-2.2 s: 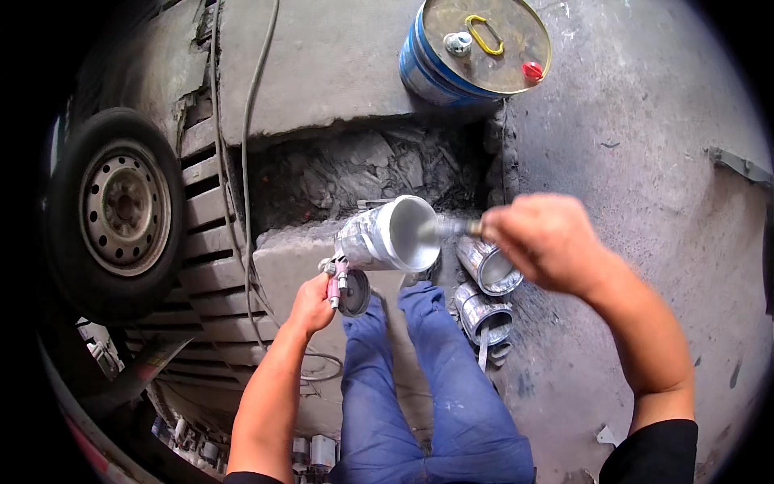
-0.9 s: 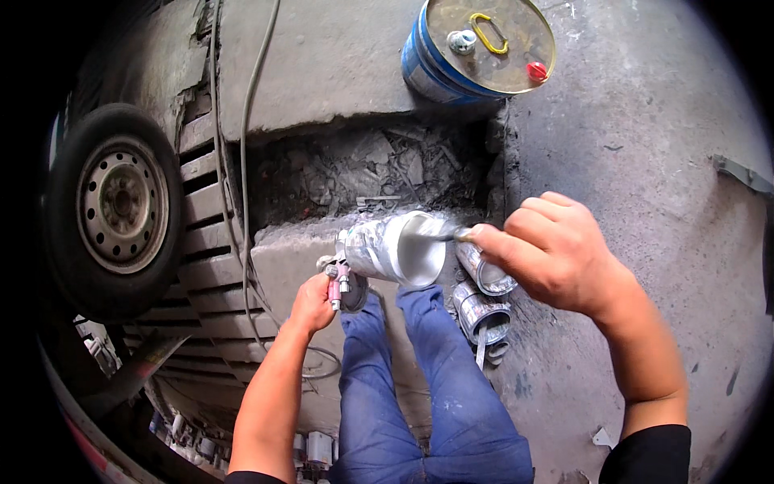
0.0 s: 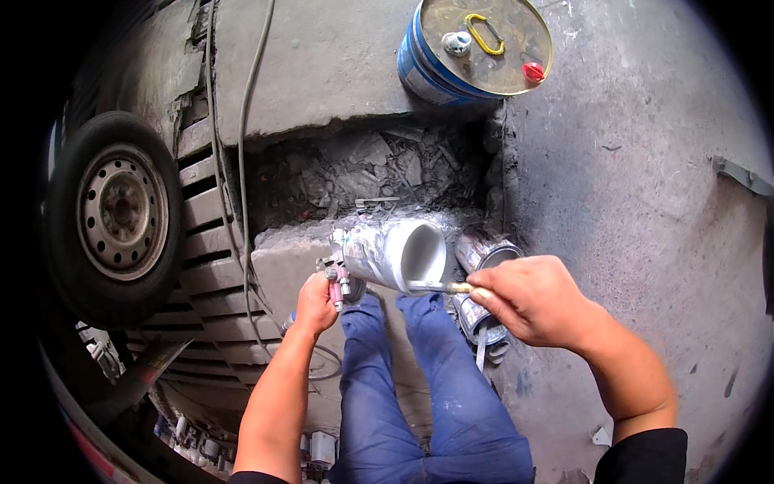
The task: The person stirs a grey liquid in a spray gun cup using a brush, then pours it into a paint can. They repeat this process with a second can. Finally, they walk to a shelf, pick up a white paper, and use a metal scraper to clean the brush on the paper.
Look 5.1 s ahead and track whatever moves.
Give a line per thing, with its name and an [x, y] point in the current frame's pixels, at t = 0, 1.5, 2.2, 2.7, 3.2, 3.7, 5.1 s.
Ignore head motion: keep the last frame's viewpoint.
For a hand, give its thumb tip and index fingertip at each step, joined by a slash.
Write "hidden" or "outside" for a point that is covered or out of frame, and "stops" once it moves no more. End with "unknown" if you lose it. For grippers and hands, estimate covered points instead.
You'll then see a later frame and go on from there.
spray gun with cup: [381, 255] [381, 246] [397, 243] [386, 243] [380, 251] [360, 243] [370, 186]
wooden-handled paint brush: [447, 287] [469, 257] [462, 195] [417, 227] [475, 283] [494, 257] [458, 291]
round grey cup lid: [352, 288] [355, 299] [365, 314] [362, 307] [349, 293] [334, 285] [424, 298]
left hand: [335, 286]/[342, 273] [341, 294]/[338, 289] [353, 305]/[348, 301] [348, 300]/[341, 297] [333, 289]/[337, 283] [314, 281]/[319, 273] [368, 259]/[363, 250]
right hand: [479, 291]/[480, 279] [503, 263]/[515, 259] [497, 194]/[513, 195] [449, 241]/[438, 229] [504, 301]/[502, 287] [540, 276]/[525, 272] [437, 312]/[441, 300]

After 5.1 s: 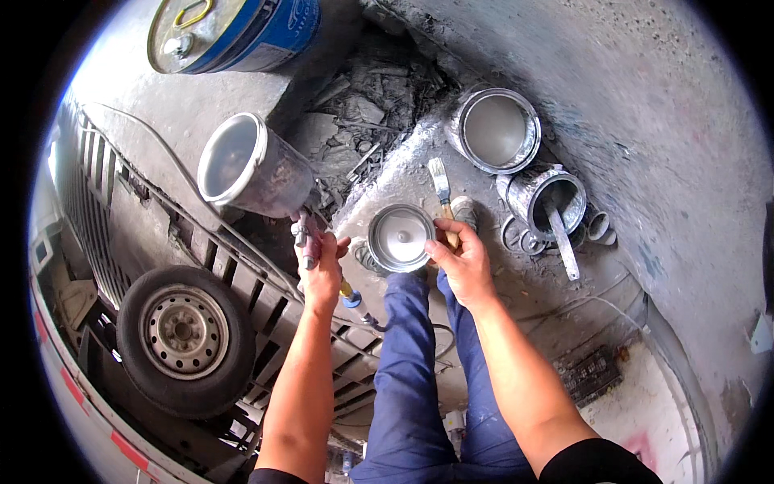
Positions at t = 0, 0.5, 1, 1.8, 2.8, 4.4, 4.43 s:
spray gun with cup: [269, 179] [285, 151] [268, 180] [315, 249] [320, 246] [228, 171] [228, 170]
wooden-handled paint brush: [444, 200] [461, 195] [462, 181] [422, 133] [412, 134] [436, 131] [435, 132]
round grey cup lid: [402, 237] [421, 233] [419, 219] [375, 183] [367, 181] [341, 201] [340, 199]
left hand: [327, 236]/[321, 231] [335, 208]/[335, 209] [329, 230]/[326, 231] [342, 311]/[328, 290] [340, 321]/[333, 317] [313, 228]/[315, 230] [312, 227]/[315, 229]
right hand: [428, 245]/[434, 224] [445, 241]/[450, 223] [443, 225]/[448, 208] [407, 186]/[412, 167] [399, 183]/[403, 167] [479, 140]/[466, 129] [483, 138]/[468, 130]

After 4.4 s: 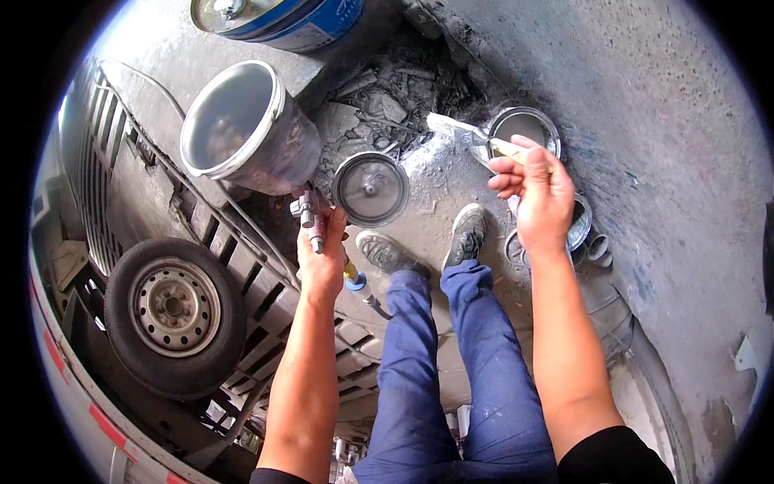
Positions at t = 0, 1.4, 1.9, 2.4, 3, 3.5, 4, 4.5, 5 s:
spray gun with cup: [261, 140] [297, 119] [298, 121] [305, 117] [300, 115] [306, 115] stops
wooden-handled paint brush: [481, 139] [431, 182] [438, 224] [450, 192] [450, 194] [454, 200] [442, 209] [432, 209] [439, 200]
round grey cup lid: [370, 189] [399, 194] [401, 194] [404, 195] [402, 193] [403, 195] stops
left hand: [340, 212]/[340, 215] [366, 207]/[361, 213] stops
right hand: [526, 152]/[510, 143] [431, 195]/[441, 189] [434, 211]/[448, 213] [442, 199]/[452, 195] [443, 198]/[455, 196] [449, 201]/[459, 197] [442, 206]/[451, 206] [432, 208]/[447, 210] [430, 201]/[442, 205]

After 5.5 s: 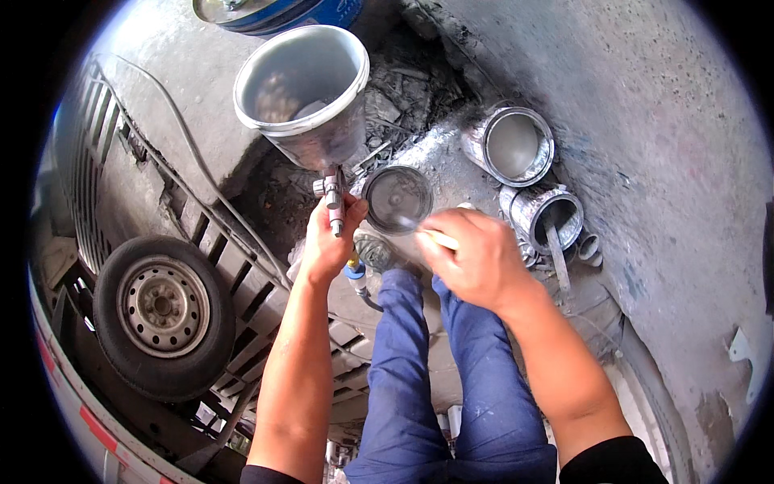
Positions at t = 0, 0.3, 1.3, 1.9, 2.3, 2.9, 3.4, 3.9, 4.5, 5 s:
spray gun with cup: [310, 113] [308, 110] [309, 108] [297, 119] [288, 113] [272, 119] [280, 118] [268, 120] [224, 146] [315, 195]
wooden-handled paint brush: [426, 232] [419, 241] [441, 249] [458, 226] [428, 250] [425, 195] [406, 228] [426, 218] [452, 123] [452, 210]
round grey cup lid: [398, 198] [397, 202] [398, 203] [397, 201] [393, 199] [383, 194] [387, 190] [377, 188] [353, 191] [422, 229]
left hand: [365, 206]/[359, 211] [365, 206]/[358, 212] [367, 210]/[362, 215] [361, 210]/[357, 212] [354, 211]/[352, 209] [349, 203]/[346, 211] [351, 203]/[346, 210] [344, 199]/[341, 208] [318, 206]/[317, 215] [381, 244]/[378, 246]
right hand: [429, 229]/[436, 221] [427, 243]/[427, 229] [438, 251]/[434, 234] [450, 219]/[459, 220] [415, 244]/[427, 243] [427, 204]/[436, 206] [404, 223]/[415, 226] [429, 226]/[437, 222] [459, 136]/[455, 129] [457, 239]/[456, 224]

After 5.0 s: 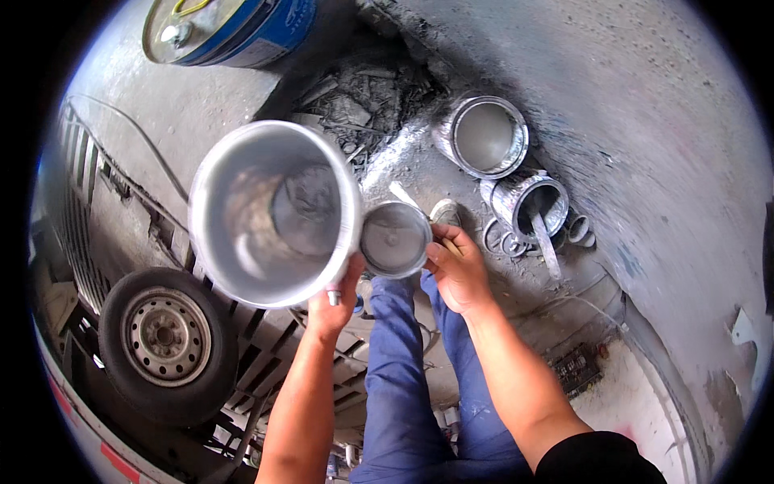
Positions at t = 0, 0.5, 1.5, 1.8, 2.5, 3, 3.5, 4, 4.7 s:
spray gun with cup: [284, 220] [284, 224] [270, 179] [270, 182] [307, 243] [412, 181] [433, 166] [368, 174] [250, 213]
wooden-handled paint brush: [423, 215] [559, 150] [545, 140] [540, 138] [537, 148] [584, 166] [586, 159] [573, 155] [381, 220]
round grey cup lid: [394, 238] [519, 167] [520, 156] [516, 159] [506, 174] [552, 177] [556, 173] [547, 170] [344, 243]
left hand: [355, 260]/[353, 261] [350, 262]/[352, 275] [321, 228]/[314, 227] [325, 233]/[318, 228] [351, 278]/[348, 273] [394, 264]/[387, 260] [410, 260]/[398, 246] [370, 266]/[362, 265] [323, 276]/[322, 280]
right hand: [431, 245]/[430, 228] [528, 177]/[539, 165] [517, 185]/[524, 169] [516, 184]/[524, 169] [513, 192]/[523, 177] [547, 199]/[563, 186] [549, 194]/[564, 181] [535, 182]/[548, 172] [380, 249]/[386, 230]

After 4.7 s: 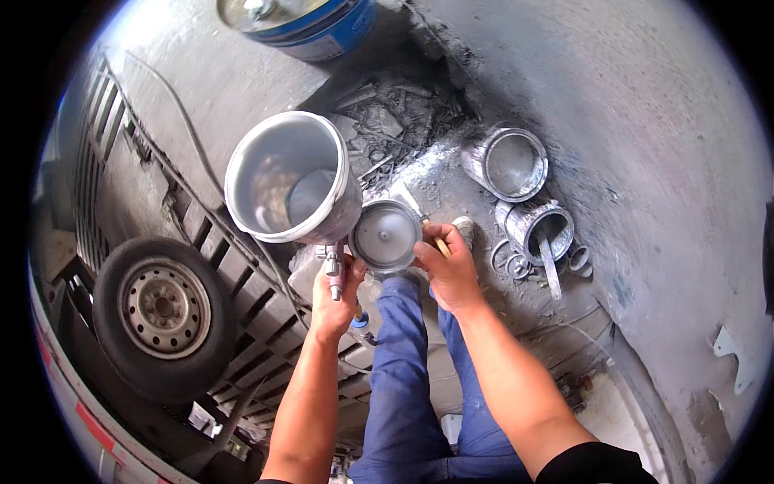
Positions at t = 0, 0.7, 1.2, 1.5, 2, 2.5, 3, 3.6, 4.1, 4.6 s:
spray gun with cup: [300, 191] [223, 250] [261, 271] [280, 246] [327, 220] [320, 204] [326, 221] [348, 208] [361, 216] [338, 200]
wooden-handled paint brush: [423, 219] [465, 130] [484, 51] outside outside outside [226, 28] [288, 172] [316, 199] [262, 131]
round grey cup lid: [386, 235] [305, 249] [312, 264] [334, 243] [344, 241] [354, 238] [347, 255] [373, 254] [390, 259] [360, 246]
blue metal drum with yellow handle: [296, 22] [296, 22] [296, 22] [296, 22] [296, 22] outside [287, 18] [307, 99] [328, 104] [294, 93]
small red cap: outside outside outside outside outside outside [262, 27] hidden hidden hidden
left hand: [361, 262]/[357, 267] [290, 278]/[294, 285] [294, 293]/[296, 298] [313, 275]/[311, 269] [336, 275]/[334, 261] [336, 252]/[330, 250] [339, 272]/[335, 270] [364, 267]/[364, 260] [377, 265]/[380, 263] [352, 261]/[352, 253]
right hand: [420, 244]/[424, 229] [462, 145]/[463, 153] [464, 76]/[486, 101] outside outside outside [255, 32]/[266, 28] [305, 183]/[314, 172] [329, 201]/[337, 191] [285, 150]/[297, 146]

